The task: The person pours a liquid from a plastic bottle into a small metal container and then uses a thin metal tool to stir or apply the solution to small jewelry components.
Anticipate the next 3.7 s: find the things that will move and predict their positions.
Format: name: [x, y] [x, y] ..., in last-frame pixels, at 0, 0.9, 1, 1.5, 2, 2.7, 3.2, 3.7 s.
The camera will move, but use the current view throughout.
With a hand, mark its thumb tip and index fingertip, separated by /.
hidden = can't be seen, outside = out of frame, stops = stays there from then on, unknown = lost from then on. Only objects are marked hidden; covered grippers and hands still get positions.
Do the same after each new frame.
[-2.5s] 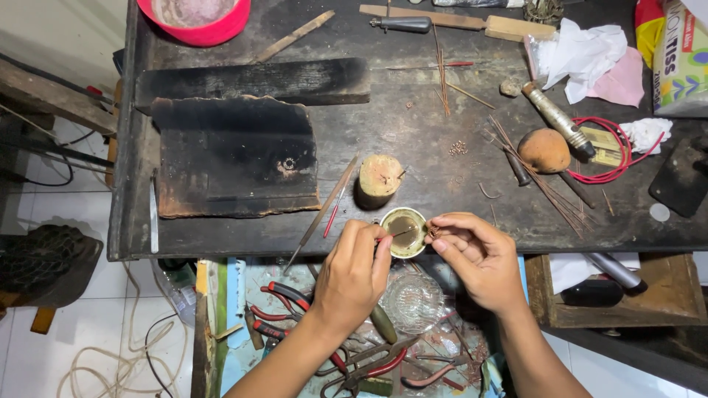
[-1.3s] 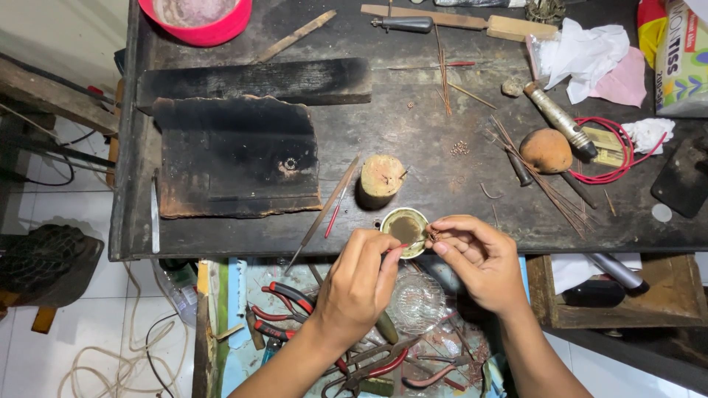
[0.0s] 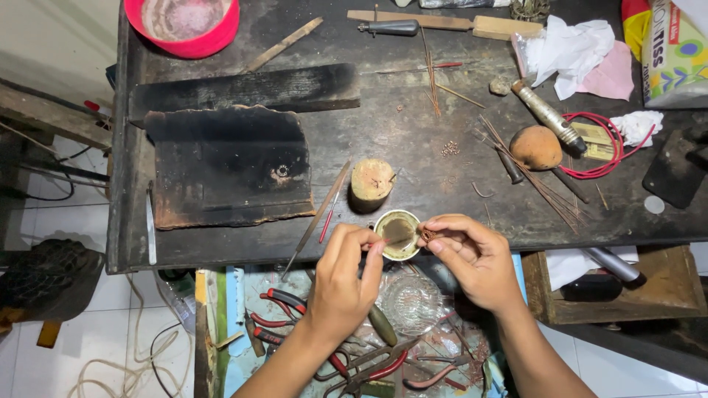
small copper jewelry piece: [426, 235] [424, 238] [424, 238] [424, 238] [426, 238] [274, 273] [268, 177] [232, 175]
left hand: [377, 245]/[378, 243] [387, 254]/[387, 248] [387, 254]/[387, 247] [388, 258]/[389, 250] [379, 248]/[377, 243] [403, 349]/[397, 344] unknown
right hand: [432, 246]/[429, 229] [431, 248]/[425, 231] [430, 248]/[424, 230] [431, 247]/[424, 230] [434, 245]/[424, 229] [294, 264]/[287, 250] [265, 186]/[258, 175] [257, 231]/[253, 216]

